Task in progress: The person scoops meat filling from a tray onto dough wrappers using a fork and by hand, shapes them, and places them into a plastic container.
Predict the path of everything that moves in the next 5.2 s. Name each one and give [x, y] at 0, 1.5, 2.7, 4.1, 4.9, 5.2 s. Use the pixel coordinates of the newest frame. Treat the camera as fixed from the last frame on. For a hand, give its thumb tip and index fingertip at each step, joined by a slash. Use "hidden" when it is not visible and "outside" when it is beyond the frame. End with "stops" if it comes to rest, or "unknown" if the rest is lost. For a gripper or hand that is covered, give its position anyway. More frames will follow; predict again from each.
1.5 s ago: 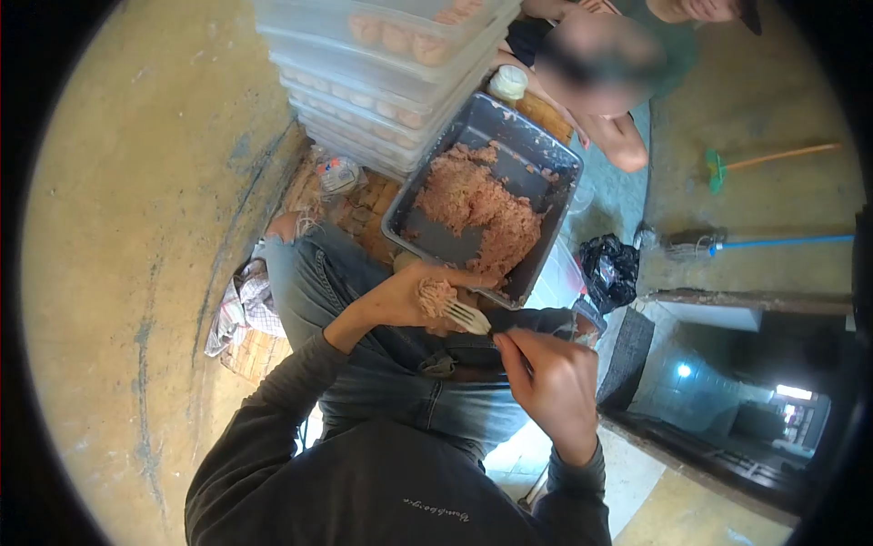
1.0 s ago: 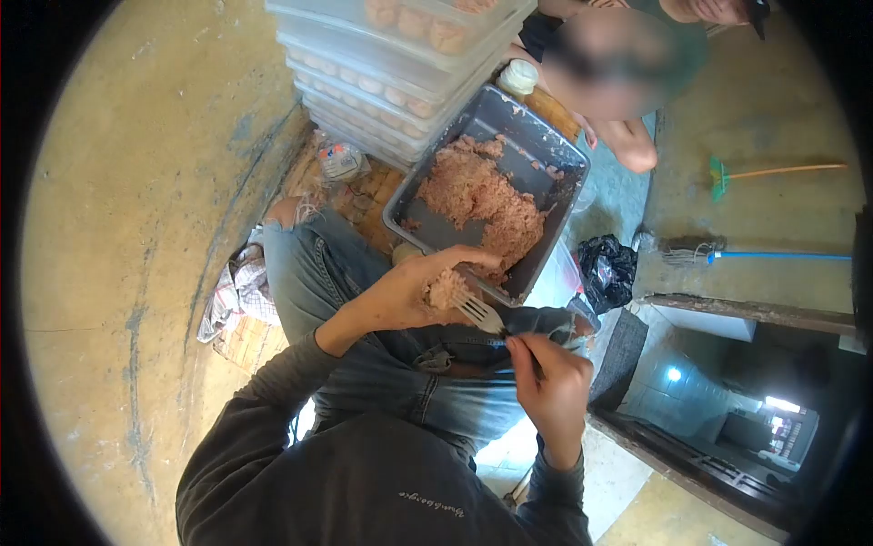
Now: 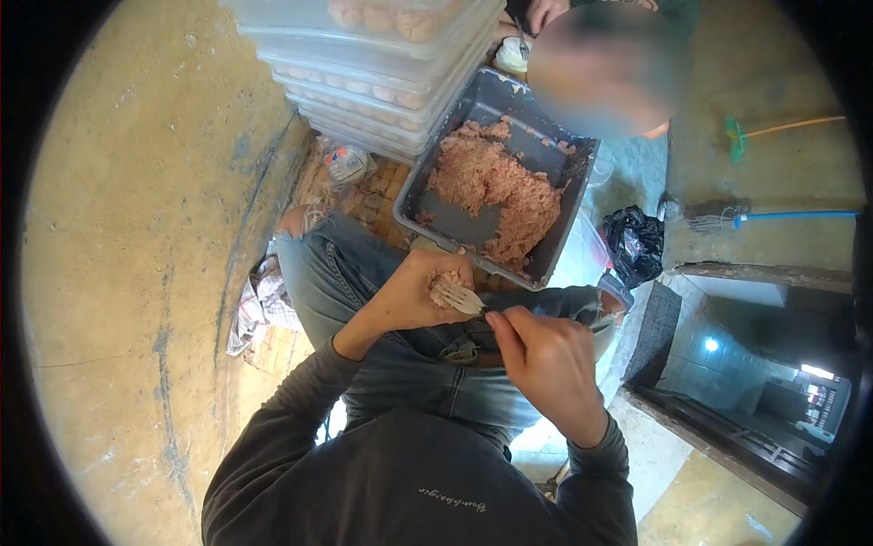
metal fork with dark handle: [475, 307] [502, 323] [472, 293] [588, 317] [549, 305] [550, 308]
meat dumpling in dough wrapper: [447, 288] [456, 300] [433, 278] [499, 267] outside outside
left hand: [474, 315]/[460, 295] [489, 330]/[471, 303] [464, 300]/[455, 279] [536, 305]/[517, 279] outside outside
right hand: [501, 324]/[522, 345] [527, 338]/[534, 349] [498, 305]/[506, 304] [605, 345]/[593, 348] [560, 321]/[554, 336] [560, 322]/[555, 336]

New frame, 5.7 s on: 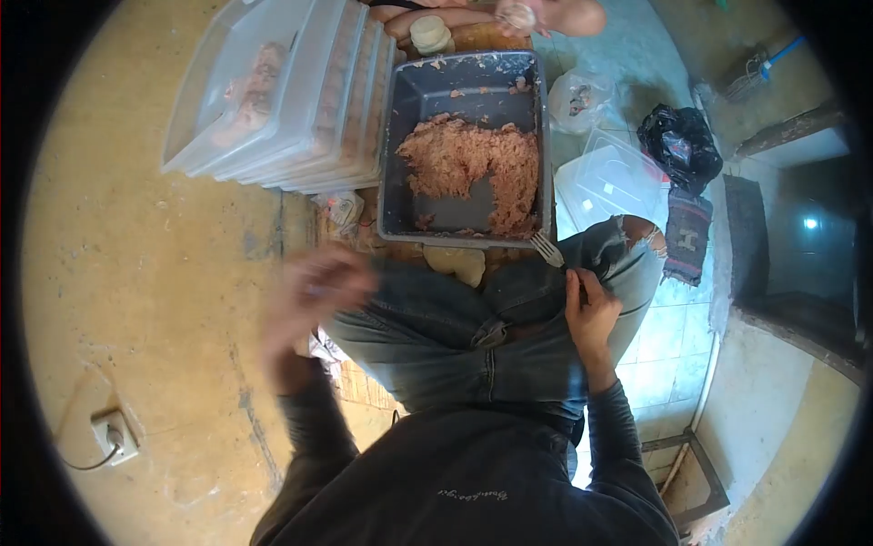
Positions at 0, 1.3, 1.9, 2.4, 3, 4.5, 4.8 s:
metal fork with dark handle: [555, 258] [464, 208] [473, 215] [458, 245] hidden [443, 252] [456, 231]
dough wrapper with meat filling: hidden [438, 266] [435, 219] [434, 225] [435, 231] [412, 238] [432, 244]
left hand: [361, 283]/[361, 271] [448, 274]/[450, 261] [435, 236]/[436, 214] [425, 228]/[438, 206] [416, 231]/[436, 207] [394, 234]/[417, 208] [410, 234]/[434, 212]
right hand: [571, 270]/[574, 276] [475, 208]/[486, 214] [487, 234]/[481, 237] [473, 262]/[473, 257] [481, 275]/[477, 262] [466, 276]/[473, 275] [477, 254]/[478, 250]

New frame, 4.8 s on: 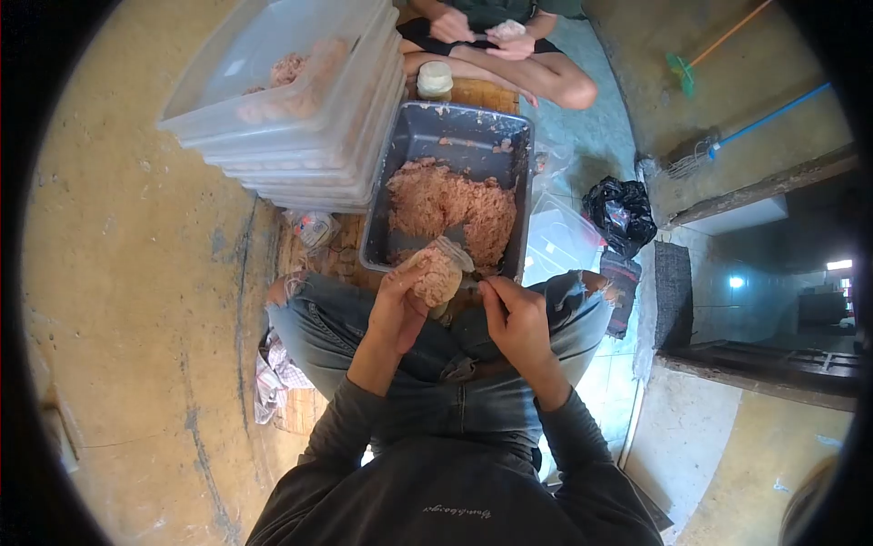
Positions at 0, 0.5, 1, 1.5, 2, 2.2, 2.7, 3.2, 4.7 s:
metal fork with dark handle: [468, 266] [467, 285] [466, 280] [470, 269] [518, 283] [477, 293] [458, 308] [463, 300] [420, 291]
dough wrapper with meat filling: [435, 276] [440, 275] [433, 259] [446, 253] [427, 271] [446, 293] [414, 296] [422, 289] [395, 283]
left hand: [419, 264]/[437, 247] [426, 266]/[451, 251] [419, 251]/[443, 238] [418, 242]/[455, 202] [467, 318]/[476, 260] [479, 343]/[501, 282] [443, 348]/[466, 233] [481, 319]/[458, 264] [418, 301]/[408, 283]
right hand: [485, 289]/[486, 285] [487, 299]/[490, 302] [480, 289]/[486, 295] [502, 289]/[502, 294] [530, 308]/[526, 316] [491, 304]/[485, 306] [481, 320]/[481, 314] [479, 317]/[477, 309] [439, 295]/[452, 294]

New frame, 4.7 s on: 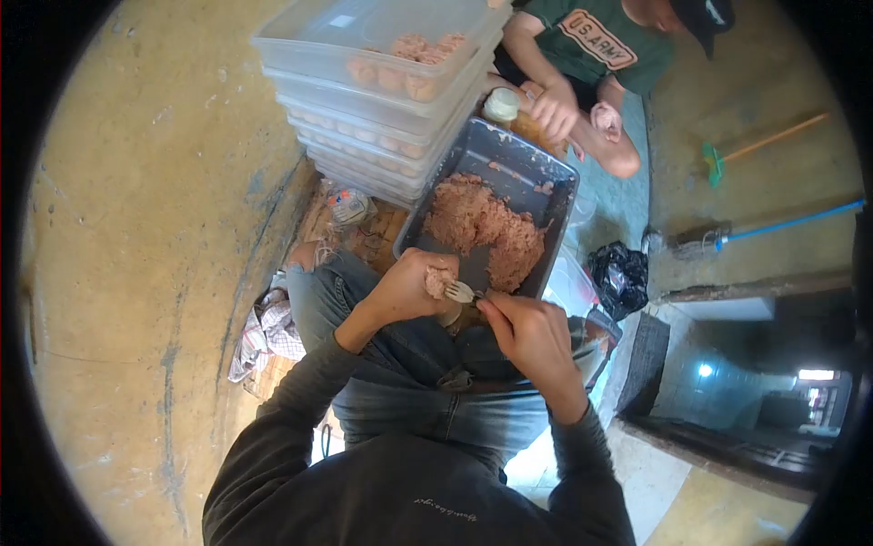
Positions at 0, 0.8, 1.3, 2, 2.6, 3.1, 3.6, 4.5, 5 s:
metal fork with dark handle: [469, 296] [504, 319] [496, 305] [497, 318] [499, 281] [500, 254] [480, 297] [464, 307] [497, 313]
dough wrapper with meat filling: [438, 283] [457, 287] [464, 289] [449, 298] [399, 288] [416, 265] [435, 284] [438, 288] [461, 296]
left hand: [454, 305]/[451, 286] [482, 315]/[482, 294] [489, 312]/[482, 296] [475, 324]/[471, 301] [434, 291]/[441, 277] [445, 281]/[439, 226] [469, 310]/[457, 289] [470, 316]/[475, 289] [493, 319]/[491, 305]
right hand: [487, 305]/[496, 307] [523, 330]/[530, 335] [512, 319]/[518, 327] [514, 332]/[525, 344] [457, 211]/[458, 212] [523, 264]/[525, 261] [507, 310]/[511, 303] [490, 320]/[497, 321] [524, 334]/[527, 342]

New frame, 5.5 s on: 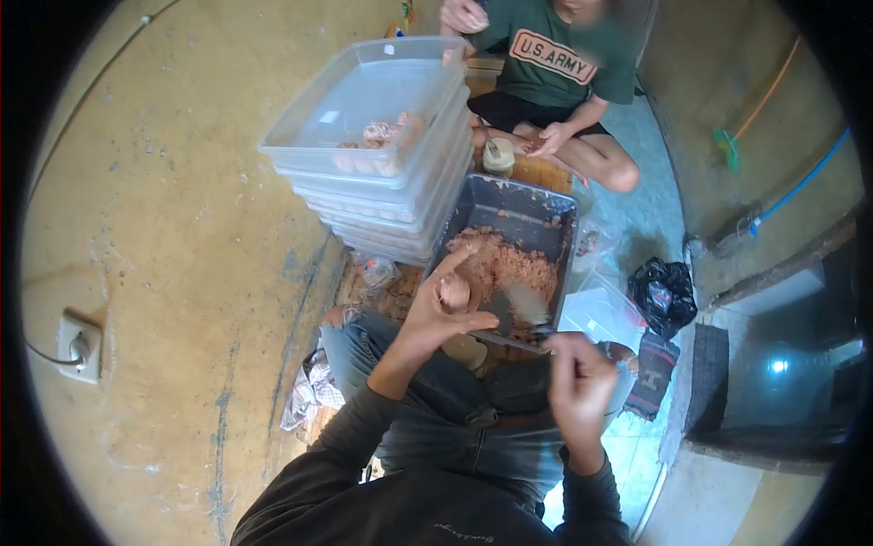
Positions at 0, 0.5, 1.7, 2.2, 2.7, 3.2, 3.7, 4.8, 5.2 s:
metal fork with dark handle: [535, 314] [579, 366] [543, 359] [548, 361] [551, 329] [521, 288] [533, 331] stops
dough wrapper with meat filling: [454, 291] [364, 132] [352, 136] [352, 136] [352, 136] [352, 136] [352, 136] hidden hidden
white checkered cloth: [311, 392] [311, 392] [311, 392] [311, 392] [305, 392] [305, 395] [322, 417] hidden hidden
left hand: [489, 308]/[485, 266] [368, 162]/[383, 113] [385, 114]/[384, 121] [369, 113]/[379, 115] [309, 358]/[297, 344] [333, 382]/[327, 371] [284, 395]/[287, 400] [404, 354]/[404, 351] [404, 350]/[405, 346]
right hand: [557, 341]/[551, 346] [591, 380]/[583, 389] [554, 367]/[555, 375] [561, 371]/[560, 386] [566, 349]/[567, 346] [523, 305]/[524, 307] [352, 406]/[338, 366] [324, 381]/[317, 372] [329, 379]/[323, 369]

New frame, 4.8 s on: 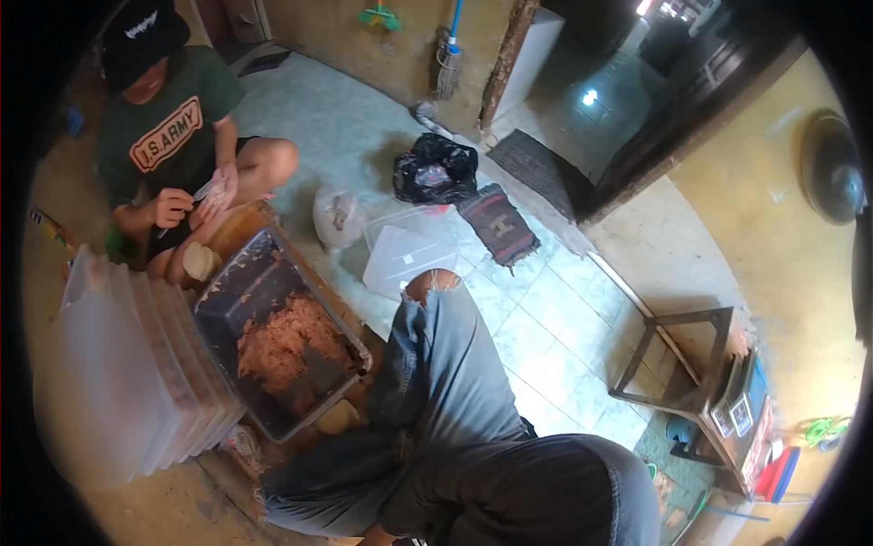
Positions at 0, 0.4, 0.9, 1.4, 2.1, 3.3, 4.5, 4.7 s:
metal fork with dark handle: [349, 356] [349, 356] [349, 356] [349, 356] [349, 356] [349, 356] [321, 335] [330, 323]
round dough wrapper: [337, 416] [337, 416] [337, 416] [337, 416] [337, 416] [338, 415] [323, 460] [297, 462]
left hand: [315, 473]/[315, 468] [312, 470]/[312, 464] [309, 481]/[309, 476] [305, 506]/[304, 502] [291, 494]/[277, 486] [340, 423]/[332, 422] [311, 457]/[313, 444] [288, 461]/[288, 449]
right hand: [316, 545]/[307, 544] [316, 540]/[306, 539] [316, 539]/[308, 538] [321, 542]/[313, 541] outside/[306, 535] [497, 519]/[376, 475] [321, 360]/[326, 350] [330, 375]/[333, 368]

